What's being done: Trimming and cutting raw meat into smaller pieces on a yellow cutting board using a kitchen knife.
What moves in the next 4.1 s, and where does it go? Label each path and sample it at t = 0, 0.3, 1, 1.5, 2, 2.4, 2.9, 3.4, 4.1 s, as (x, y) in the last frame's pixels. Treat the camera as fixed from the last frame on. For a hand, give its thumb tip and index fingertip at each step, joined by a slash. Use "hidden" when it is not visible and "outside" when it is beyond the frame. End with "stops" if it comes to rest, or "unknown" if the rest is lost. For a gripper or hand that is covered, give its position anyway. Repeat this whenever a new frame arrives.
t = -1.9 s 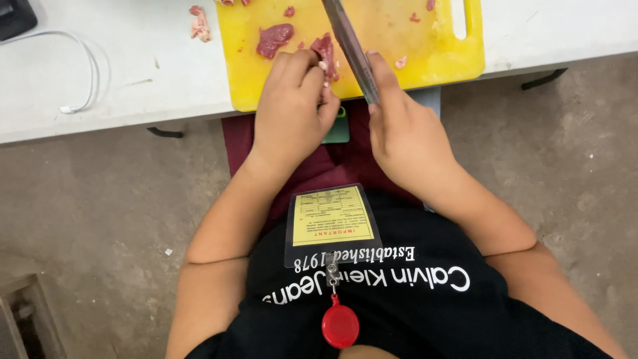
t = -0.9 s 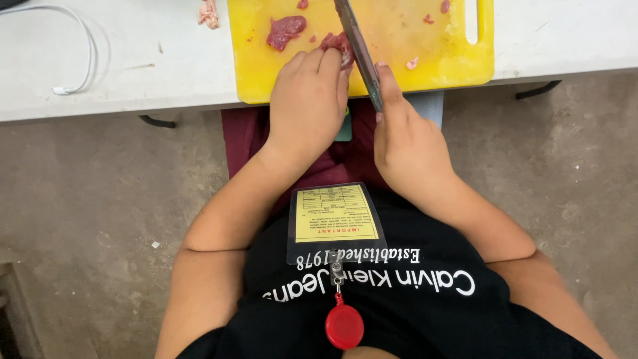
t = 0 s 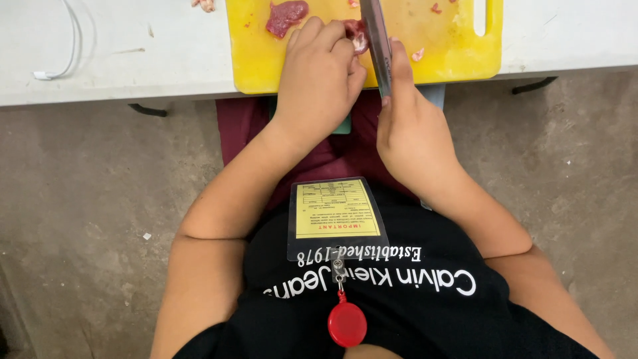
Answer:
pink-handled kitchen knife: (380, 50) (378, 32) (373, 51) (359, 46) (390, 53) (415, 50) (375, 36) (435, 84) (337, 90)
small fatty piece of meat: (356, 37) (359, 39) (350, 31) (343, 30) (336, 27) (330, 32) outside hidden hidden
left hand: (354, 59)/(346, 62) (353, 62)/(347, 62) (352, 51)/(347, 44) (347, 52)/(341, 44) (318, 48)/(314, 55) (311, 48)/(304, 60) outside/(262, 21) unknown
right hand: (388, 102)/(393, 42) (387, 76)/(390, 9) (389, 95)/(379, 34) (384, 98)/(371, 34) (408, 76)/(388, 20) (422, 74)/(419, 8) (406, 85)/(393, 11) (445, 116)/(430, 68) (337, 109)/(315, 51)

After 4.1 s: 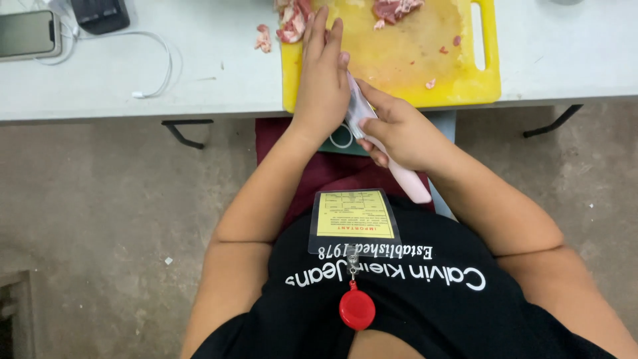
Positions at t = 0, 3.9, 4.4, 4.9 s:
pink-handled kitchen knife: (361, 108) (491, 40) (492, 40) (455, 48)
long fatty strip of meat: (396, 9) (398, 31) (400, 28) (383, 40)
left hand: (341, 55)/(342, 23) (354, 22)/(382, 7) (358, 10)/outside (346, 38)/(355, 32)
right hand: (361, 122)/(345, 79) (478, 74)/(494, 31) (478, 75)/(494, 33) (476, 90)/(474, 46)

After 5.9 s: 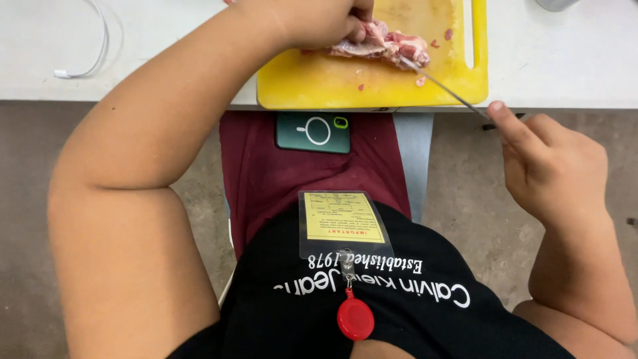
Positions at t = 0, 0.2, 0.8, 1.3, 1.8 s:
pink-handled kitchen knife: (459, 99) (441, 101) (429, 115) (465, 81) (546, 42)
long fatty strip of meat: (381, 45) (375, 50) (382, 54) (393, 59) (384, 21)
left hand: (360, 34)/(360, 36) (336, 38)/(343, 31) (339, 42)/(346, 39) (374, 80)/(366, 49) (357, 13)/outside
right hand: (518, 133)/(494, 105) (508, 140)/(481, 114) (495, 127)/(449, 116) (473, 125)/(484, 86) (518, 71)/(556, 24)

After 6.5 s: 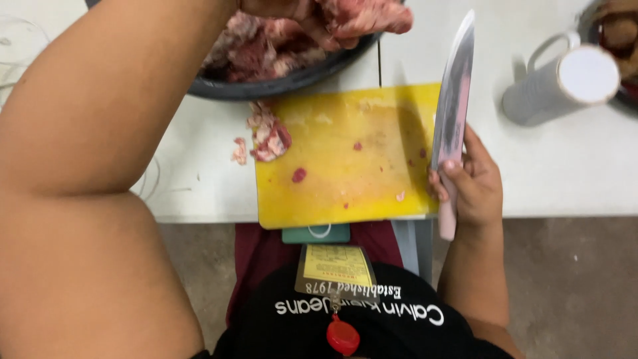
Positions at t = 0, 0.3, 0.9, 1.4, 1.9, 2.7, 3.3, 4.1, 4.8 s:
pink-handled kitchen knife: (454, 115) (461, 145) (442, 199) (436, 201) (350, 193) (329, 185) (331, 194) (318, 188) (356, 235)
thick marbled chunk of meat: hidden (385, 142) (341, 187) (336, 194) (313, 193) (318, 186) (335, 184) (335, 179) (334, 187)
right hand: (444, 162)/(453, 116) (452, 162)/(477, 121) (431, 228)/(453, 188) (425, 229)/(447, 194) (365, 230)/(366, 191) (346, 211)/(337, 165) (348, 228)/(340, 176) (340, 227)/(326, 174) (388, 290)/(373, 232)

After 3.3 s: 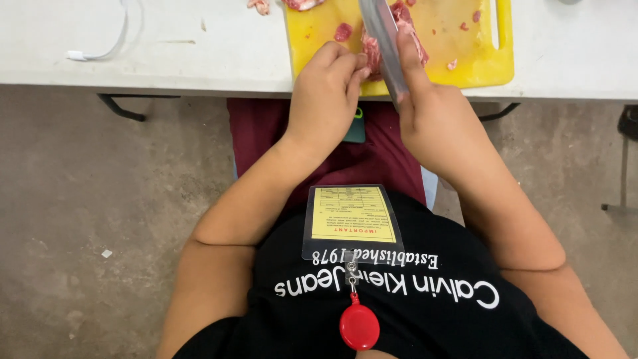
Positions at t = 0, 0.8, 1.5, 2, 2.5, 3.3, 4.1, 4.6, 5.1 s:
pink-handled kitchen knife: (389, 55) (370, 49) (404, 116) (490, 113) (516, 97) (423, 56) (420, 44) (418, 34) (426, 69)
thick marbled chunk of meat: (393, 42) (396, 33) (400, 39) (400, 39) (400, 39) (400, 39) (401, 37) (401, 36) (406, 36)
left hand: (364, 67)/(364, 63) (354, 70)/(362, 70) (334, 46)/(338, 37) unknown
right hand: (406, 99)/(404, 28) (394, 101)/(381, 30) (443, 171)/(424, 112) (505, 167)/(505, 97) (517, 147)/(542, 79) (434, 96)/(442, 27) (432, 86)/(438, 20) (427, 70)/(431, 1) (435, 115)/(442, 53)

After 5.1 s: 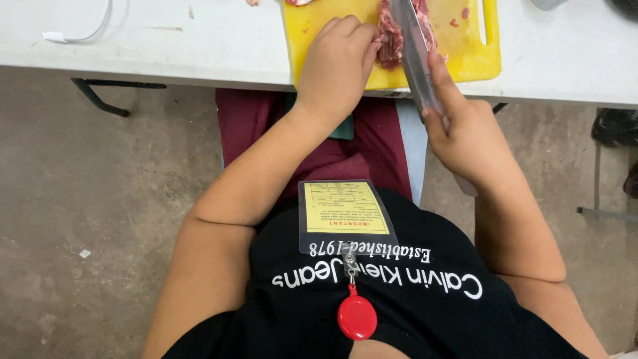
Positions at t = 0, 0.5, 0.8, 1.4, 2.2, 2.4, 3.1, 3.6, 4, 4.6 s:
pink-handled kitchen knife: (419, 68) (414, 41) (408, 64) (409, 34) (398, 71) (402, 70) (407, 76) (370, 43) (436, 65) (416, 26)
thick marbled chunk of meat: (401, 34) (396, 35) (398, 37) (404, 31) (427, 32) (434, 29) (434, 29) (434, 29) (434, 29) (402, 38)
thin pink meat slice: hidden hidden hidden hidden hidden (393, 55) (370, 66) (380, 53) hidden hidden
left hand: (376, 41)/(372, 45) (376, 38)/(366, 48) (365, 40)/(355, 49) (378, 51)/(373, 45) (381, 45)/(386, 46) (379, 38)/(380, 48) (358, 64)/(351, 62) (369, 52)/(369, 54) unknown
right hand: (427, 113)/(435, 53) (422, 72)/(420, 3) (421, 106)/(421, 44) (429, 75)/(420, 10) (430, 121)/(408, 64) (447, 123)/(410, 63) (437, 137)/(426, 75) (413, 108)/(386, 47) (441, 126)/(457, 60) (426, 65)/outside

